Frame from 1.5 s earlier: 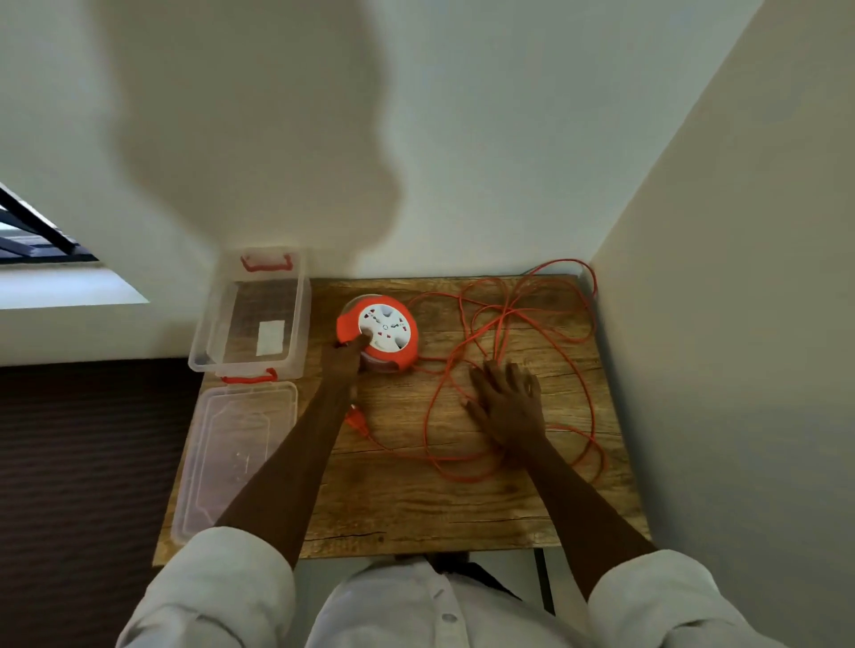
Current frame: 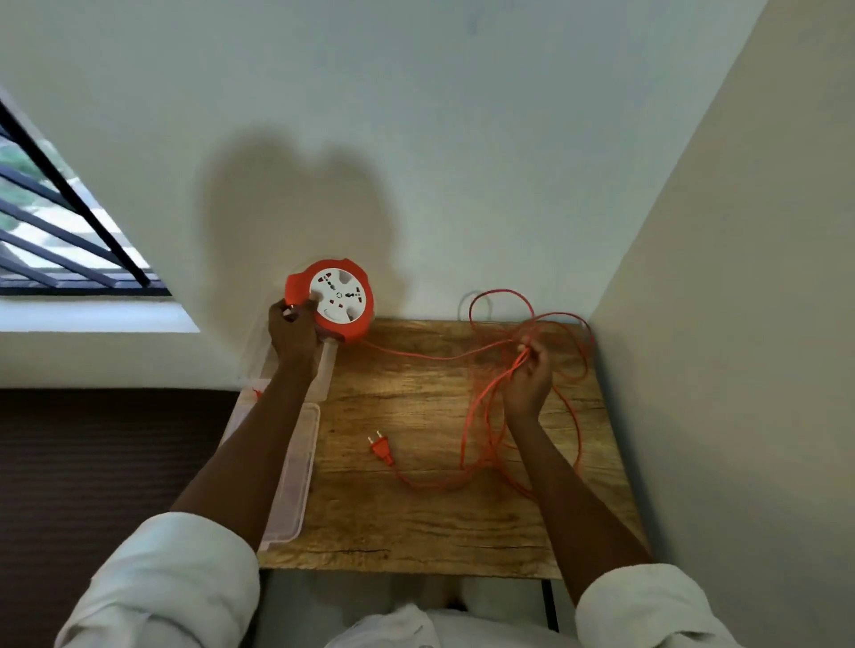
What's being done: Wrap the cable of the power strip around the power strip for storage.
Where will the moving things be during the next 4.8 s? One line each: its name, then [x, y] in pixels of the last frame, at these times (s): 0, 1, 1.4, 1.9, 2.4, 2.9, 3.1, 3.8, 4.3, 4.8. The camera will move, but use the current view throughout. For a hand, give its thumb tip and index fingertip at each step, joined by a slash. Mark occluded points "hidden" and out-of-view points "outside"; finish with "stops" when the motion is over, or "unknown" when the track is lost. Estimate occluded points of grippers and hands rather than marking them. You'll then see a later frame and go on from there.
round orange and white power strip reel: [333, 298] [400, 292] [380, 264] [388, 176] [476, 167] [457, 216] [446, 261] [452, 259] [448, 269] [443, 302]
orange power cable with plug: [501, 394] [468, 430] [468, 430] [457, 403] [424, 386] [427, 378] [430, 385] [429, 403] [431, 415] [430, 420]
left hand: [315, 296]/[299, 297] [374, 262]/[381, 273] [349, 233]/[355, 235] [388, 263]/[394, 264] [396, 199]/[376, 168] [429, 217]/[429, 212] [424, 240]/[426, 242] [431, 268]/[420, 261] [424, 279]/[420, 274] [420, 284]/[422, 282]
right hand: [523, 354]/[523, 342] [470, 302]/[473, 287] [407, 250]/[412, 251] [412, 176]/[433, 170] [493, 189]/[497, 187] [475, 232]/[511, 187] [475, 274]/[456, 244] [441, 267]/[464, 238] [465, 266]/[468, 280] [479, 331]/[442, 304]

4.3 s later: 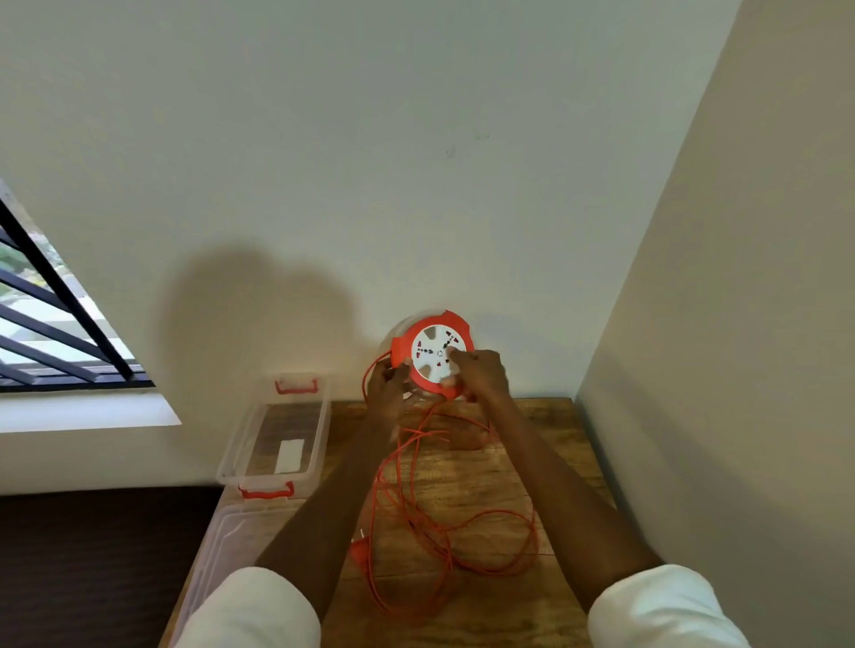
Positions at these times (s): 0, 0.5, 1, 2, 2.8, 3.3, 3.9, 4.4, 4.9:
round orange and white power strip reel: [436, 354] [433, 386] [449, 355] [457, 389] [462, 374] [447, 394] [457, 365] [451, 370] [449, 394]
orange power cable with plug: [430, 508] [429, 513] [443, 522] [422, 501] [437, 509] [410, 493] [438, 504] [429, 498] [403, 491]
left hand: [412, 364]/[407, 359] [409, 369]/[410, 367] [431, 372]/[429, 364] [431, 373]/[432, 370] [437, 380]/[434, 376] [421, 373]/[419, 375] [437, 384]/[434, 374] [425, 367]/[420, 364] [427, 373]/[423, 376]
right hand: [451, 349]/[455, 362] [469, 411]/[431, 387] [441, 364]/[458, 333] [487, 423]/[457, 390] [479, 376]/[480, 385] [475, 420]/[444, 392] [449, 371]/[470, 345] [477, 370]/[480, 370] [465, 414]/[437, 381]

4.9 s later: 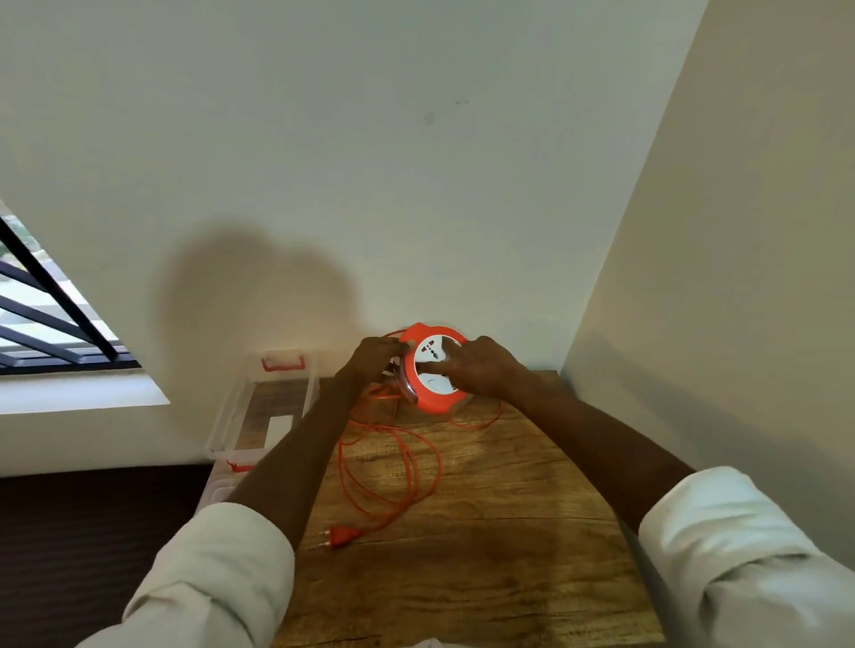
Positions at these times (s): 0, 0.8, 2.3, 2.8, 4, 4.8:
round orange and white power strip reel: [433, 367] [446, 359] [435, 355] [430, 343] [502, 291] [475, 335]
orange power cable with plug: [387, 461] [373, 439] [401, 443] [397, 446] [410, 373] [403, 412]
left hand: [411, 346]/[407, 350] [427, 365]/[427, 359] [406, 358]/[410, 358] [394, 355]/[400, 357] [390, 296]/[395, 289] [383, 346]/[386, 360]
right hand: [449, 386]/[422, 355] [445, 352]/[453, 367] [452, 344]/[455, 343] [453, 328]/[455, 331] [533, 272]/[527, 271] [506, 320]/[506, 314]

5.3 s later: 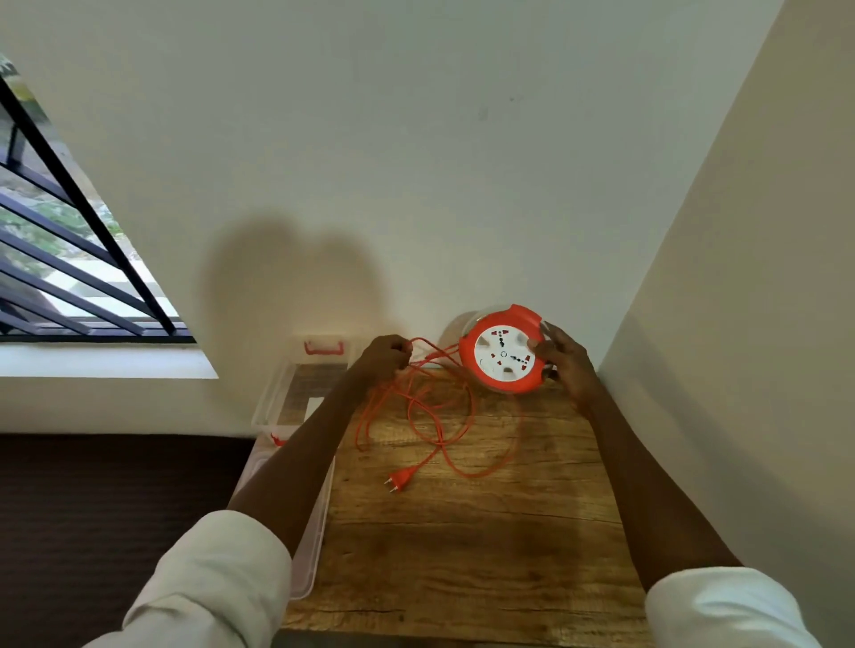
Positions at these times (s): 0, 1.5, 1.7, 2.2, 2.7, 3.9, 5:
round orange and white power strip reel: [504, 351] [439, 368] [433, 361] [421, 329] [441, 304] [460, 322] [477, 329]
orange power cable with plug: [432, 410] [441, 429] [441, 429] [442, 418] [439, 418] [451, 425] [453, 439]
left hand: [402, 364]/[411, 359] [427, 345]/[427, 332] [420, 340]/[418, 327] [393, 314]/[387, 306] [399, 288]/[395, 285] [444, 328]/[439, 327] [454, 340]/[449, 336]
right hand: [529, 338]/[533, 324] [452, 362]/[453, 326] [457, 357]/[456, 339] [494, 380]/[478, 375] [473, 297]/[478, 291] [473, 343]/[462, 314] [494, 333]/[494, 340]

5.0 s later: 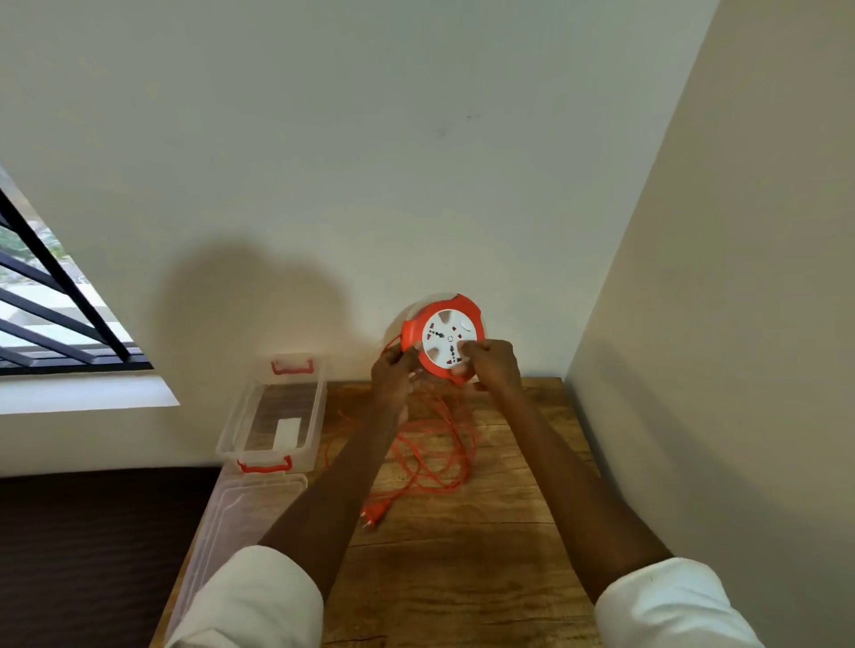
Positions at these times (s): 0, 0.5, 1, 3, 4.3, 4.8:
round orange and white power strip reel: [446, 339] [448, 350] [461, 332] [461, 345] [453, 306] [459, 320]
orange power cable with plug: [427, 452] [416, 453] [411, 446] [384, 423] [426, 415] [430, 426]
left hand: [424, 352]/[420, 348] [424, 334]/[420, 336] [445, 343]/[433, 336] [434, 361]/[433, 355] [401, 384]/[391, 378] [403, 365]/[398, 373]
right hand: [463, 343]/[464, 349] [468, 386]/[439, 348] [453, 324]/[476, 320] [460, 334]/[467, 356] [480, 293]/[490, 277] [490, 305]/[491, 288]

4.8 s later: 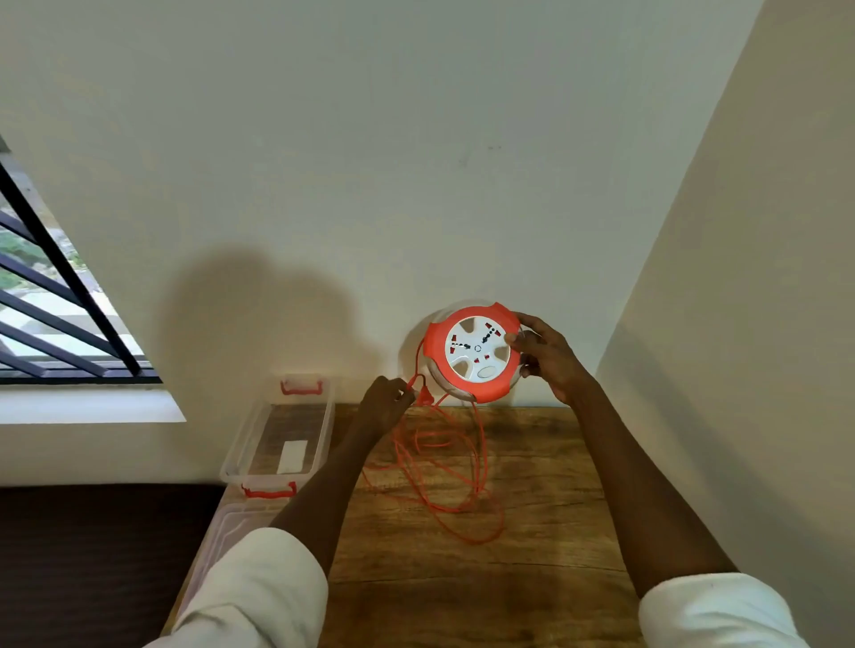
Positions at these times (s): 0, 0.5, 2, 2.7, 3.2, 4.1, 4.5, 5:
round orange and white power strip reel: [474, 350] [493, 355] [484, 356] [470, 346] [490, 374] [525, 416] [511, 408] [515, 419]
orange power cable with plug: [441, 457] [432, 441] [417, 455] [417, 457] [422, 466] [430, 488] [431, 488] [435, 481]
left hand: [415, 393]/[409, 401] [398, 363]/[400, 352] [390, 390]/[407, 398] [393, 420]/[391, 405] [378, 427]/[383, 439] [368, 469]/[369, 479] [369, 494]/[369, 509] [386, 432]/[385, 438]
right hand: [507, 336]/[508, 317] [524, 342]/[529, 331] [510, 349]/[521, 345] [504, 330]/[498, 322] [520, 349]/[506, 346] [558, 396]/[542, 396] [542, 401]/[544, 398] [548, 412]/[547, 408]

